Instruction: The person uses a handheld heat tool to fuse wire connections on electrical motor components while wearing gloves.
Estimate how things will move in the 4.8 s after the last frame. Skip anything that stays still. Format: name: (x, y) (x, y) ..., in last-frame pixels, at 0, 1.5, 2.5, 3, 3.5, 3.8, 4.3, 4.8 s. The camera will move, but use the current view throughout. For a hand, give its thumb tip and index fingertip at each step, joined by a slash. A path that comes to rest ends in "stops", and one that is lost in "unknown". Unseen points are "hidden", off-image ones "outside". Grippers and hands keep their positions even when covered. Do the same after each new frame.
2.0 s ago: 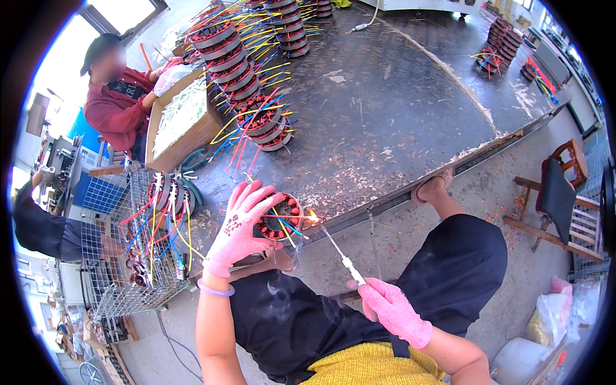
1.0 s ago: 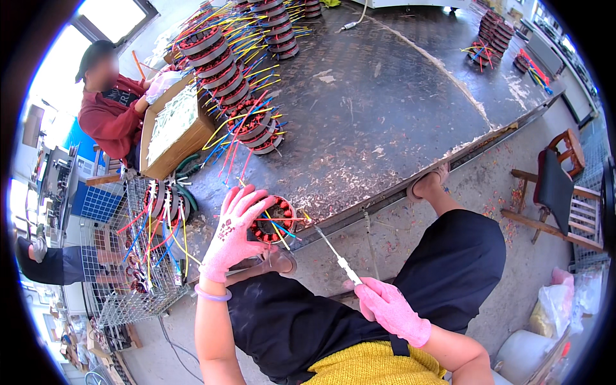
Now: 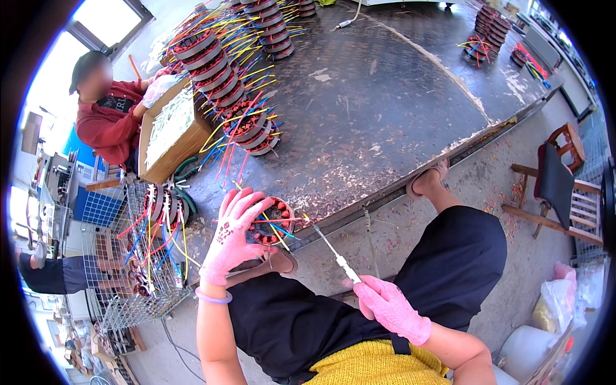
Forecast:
right hand: (357, 286)/(343, 287) (356, 285)/(343, 286) (359, 290)/(346, 289) (358, 289)/(346, 290) (358, 290)/(345, 289) (359, 289)/(345, 289) (358, 289)/(345, 289) (369, 287)/(354, 284)

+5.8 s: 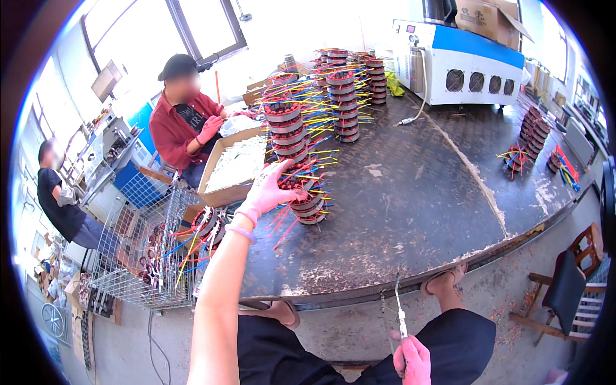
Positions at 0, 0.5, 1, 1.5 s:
handheld gas torch with white handle: (402, 325) (403, 325) (404, 330) (384, 329)
left hand: (302, 197)/(291, 160) (307, 201)/(298, 165) (308, 206)/(301, 180) (364, 303)/(374, 312)
right hand: (407, 338)/(400, 356) (406, 337)/(400, 356) (404, 345)/(392, 345) (395, 339)/(368, 339)

